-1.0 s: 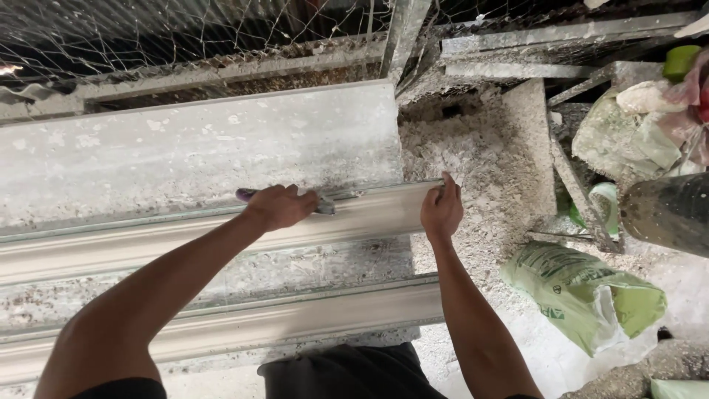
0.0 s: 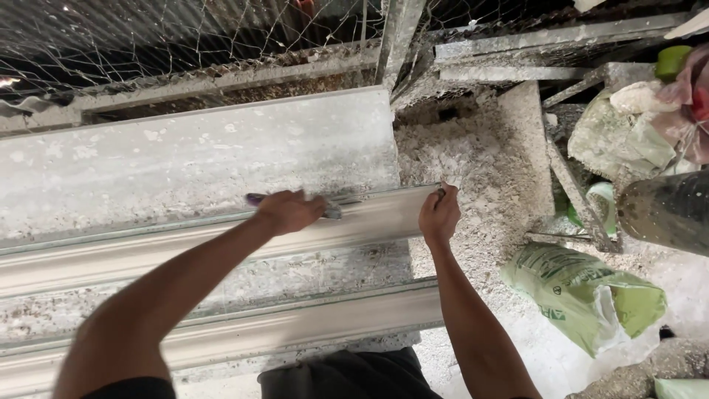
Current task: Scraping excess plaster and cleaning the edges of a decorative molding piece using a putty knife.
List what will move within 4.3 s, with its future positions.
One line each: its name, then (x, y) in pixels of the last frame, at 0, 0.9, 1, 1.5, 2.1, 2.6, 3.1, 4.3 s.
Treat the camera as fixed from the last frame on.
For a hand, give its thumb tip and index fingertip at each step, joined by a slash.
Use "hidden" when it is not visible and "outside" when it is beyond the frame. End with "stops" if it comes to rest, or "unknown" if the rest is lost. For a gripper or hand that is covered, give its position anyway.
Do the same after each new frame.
putty knife with purple handle: (295, 205) (304, 204) (329, 202) (354, 197) (368, 196) (378, 196) (383, 195) (255, 331)
left hand: (298, 207)/(311, 200) (312, 214)/(323, 208) (323, 204)/(350, 204) (364, 202)/(371, 200) (379, 199)/(381, 197) (387, 196)/(390, 199) (389, 195)/(387, 200) (267, 337)/(258, 330)
right hand: (438, 193)/(441, 184) (438, 195)/(438, 186) (437, 196)/(439, 187) (440, 198)/(440, 187) (446, 194)/(437, 186) (453, 201)/(435, 189) (455, 202)/(442, 189) (439, 181)/(444, 172)

